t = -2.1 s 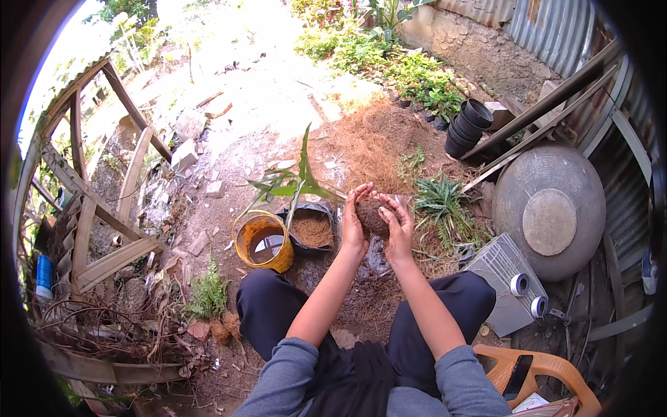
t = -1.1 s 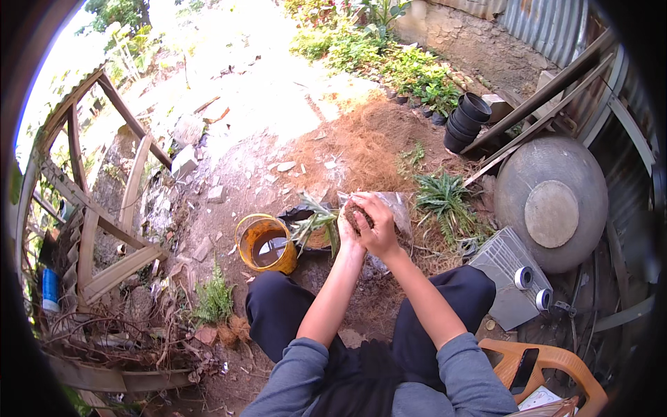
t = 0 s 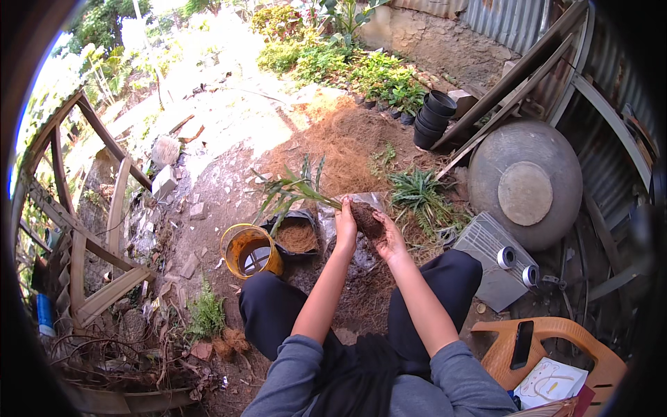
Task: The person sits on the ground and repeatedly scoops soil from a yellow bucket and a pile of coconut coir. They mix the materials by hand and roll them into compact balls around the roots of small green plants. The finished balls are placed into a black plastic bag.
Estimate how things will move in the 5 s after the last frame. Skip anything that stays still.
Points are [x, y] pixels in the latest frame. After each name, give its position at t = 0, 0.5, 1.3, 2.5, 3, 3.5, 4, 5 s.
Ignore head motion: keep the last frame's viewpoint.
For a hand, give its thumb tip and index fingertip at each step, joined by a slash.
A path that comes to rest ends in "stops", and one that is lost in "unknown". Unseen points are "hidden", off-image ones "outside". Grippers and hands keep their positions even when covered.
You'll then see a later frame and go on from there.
green plant with soil root ball: [365, 219] [346, 222] [348, 224] [362, 223] [361, 224] [365, 224] [360, 219] [348, 222]
left hand: [342, 198]/[351, 195] [329, 204]/[339, 200] [332, 208]/[343, 196] [341, 203]/[355, 198] [338, 205]/[353, 199] [349, 206]/[359, 199] [340, 202]/[348, 197] [332, 203]/[339, 188]
right hand: [378, 214]/[374, 208] [364, 221]/[365, 212] [364, 230]/[365, 227] [366, 218]/[371, 203] [365, 215]/[364, 207] [367, 212]/[368, 206] [367, 210]/[368, 202] [358, 218]/[359, 203]

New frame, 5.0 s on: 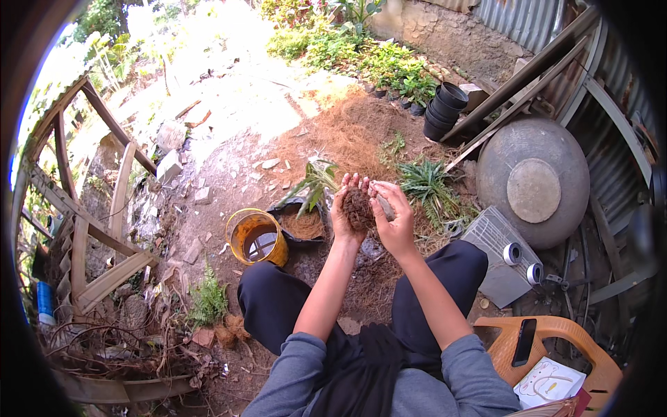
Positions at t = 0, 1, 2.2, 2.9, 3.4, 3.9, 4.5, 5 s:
green plant with soil root ball: [357, 208] [357, 214] [365, 215] [380, 213] [385, 208] [361, 211] stops
left hand: [341, 189]/[349, 173] [344, 194]/[360, 183] [357, 196]/[372, 182] [369, 196]/[381, 188] [355, 192]/[370, 185] [348, 194]/[367, 183] [350, 194]/[364, 183] [342, 192]/[362, 184]
right hand: [369, 204]/[370, 189] [355, 210]/[352, 197] [373, 205]/[367, 190] [387, 208]/[384, 193] [399, 195]/[390, 185] [363, 198]/[366, 174] [355, 198]/[360, 167] [364, 212]/[367, 192]

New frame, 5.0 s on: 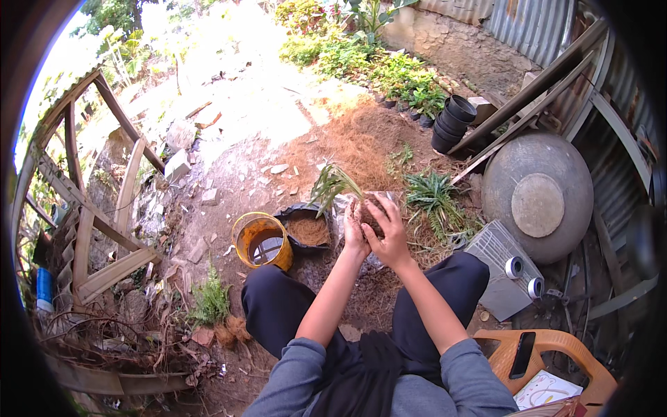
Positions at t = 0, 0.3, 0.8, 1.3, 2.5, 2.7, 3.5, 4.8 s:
left hand: [351, 200]/[370, 193] [357, 200]/[368, 194] [356, 199]/[370, 186] [359, 197]/[375, 186] [365, 200]/[374, 198] [359, 198]/[372, 198] [364, 200]/[375, 197] [357, 202]/[375, 193]
right hand: [372, 221]/[375, 201] [380, 215]/[390, 198] [366, 220]/[365, 204] [378, 212]/[384, 197] [382, 210]/[387, 200] [369, 217]/[378, 200] [395, 205]/[391, 194] [364, 222]/[362, 206]

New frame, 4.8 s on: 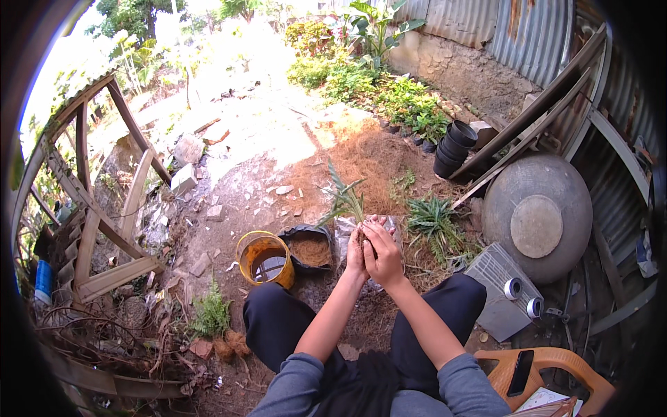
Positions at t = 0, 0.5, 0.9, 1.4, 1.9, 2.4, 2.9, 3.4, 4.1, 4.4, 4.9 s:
green plant with soil root ball: [368, 241] [344, 244] [260, 247] [239, 271] [248, 269] [298, 260] [336, 263] [358, 262] [351, 268] [354, 259] [357, 259]
left hand: [359, 225]/[376, 216] [327, 225]/[342, 217] [240, 241]/[247, 225] [220, 270]/[221, 257] [230, 268]/[232, 255] [280, 251]/[288, 241] [324, 245]/[341, 235] [339, 248]/[353, 241] [338, 251]/[351, 241] [336, 244]/[353, 236] [339, 244]/[357, 235]
right hand: [365, 243]/[364, 228] [359, 231]/[356, 224] [312, 238]/[307, 242] [269, 269]/[271, 272] [269, 259]/[270, 266] [286, 236]/[293, 247] [334, 250]/[331, 241] [356, 259]/[359, 243] [348, 264]/[343, 250] [362, 260]/[367, 242] [354, 265]/[360, 244]

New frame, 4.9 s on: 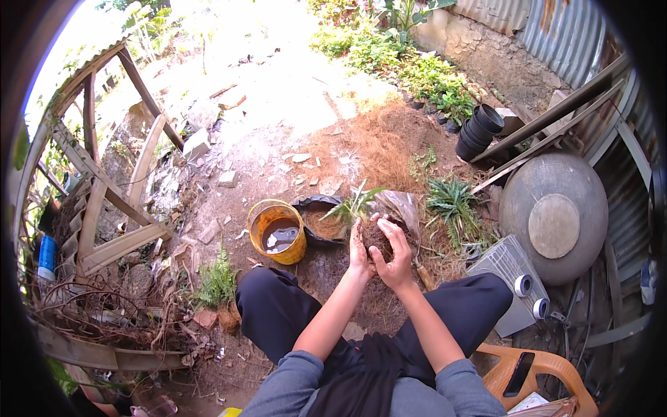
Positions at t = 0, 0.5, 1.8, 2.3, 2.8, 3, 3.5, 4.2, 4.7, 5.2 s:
green plant with soil root ball: [376, 239] [371, 239] [388, 232] [373, 232] [364, 233] [368, 237] [377, 233] [363, 231] [379, 228] [370, 231]
left hand: [359, 220]/[378, 212] [357, 219]/[375, 209] [359, 214]/[381, 205] [357, 216]/[373, 209] [346, 213]/[370, 199] [356, 217]/[376, 201] [358, 215]/[380, 206] [350, 214]/[370, 206] [356, 215]/[371, 211] [354, 214]/[372, 204]
right hand: [374, 246]/[382, 223] [379, 230]/[375, 217] [388, 231]/[399, 215] [377, 244]/[384, 209] [390, 229]/[384, 209] [375, 233]/[366, 216] [393, 222]/[385, 211] [361, 250]/[372, 214] [374, 233]/[385, 210] [369, 227]/[370, 207]

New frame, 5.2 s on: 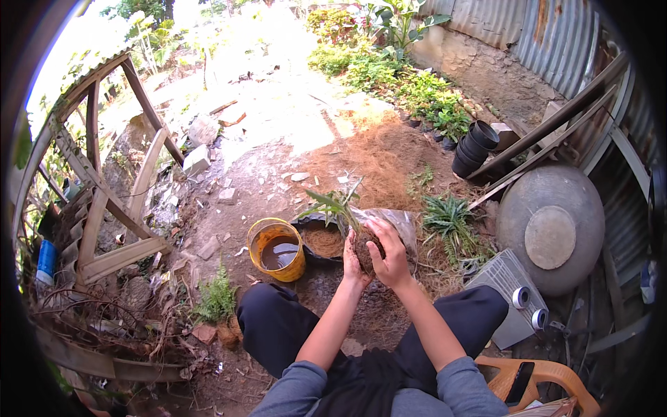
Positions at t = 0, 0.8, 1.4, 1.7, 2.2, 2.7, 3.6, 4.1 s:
right hand: [367, 245]/[367, 226] [364, 253]/[367, 233] [401, 241]/[388, 232] [385, 248]/[378, 236] [369, 238]/[364, 227] [365, 250]/[367, 229] [374, 249]/[380, 235] [363, 254]/[360, 238]

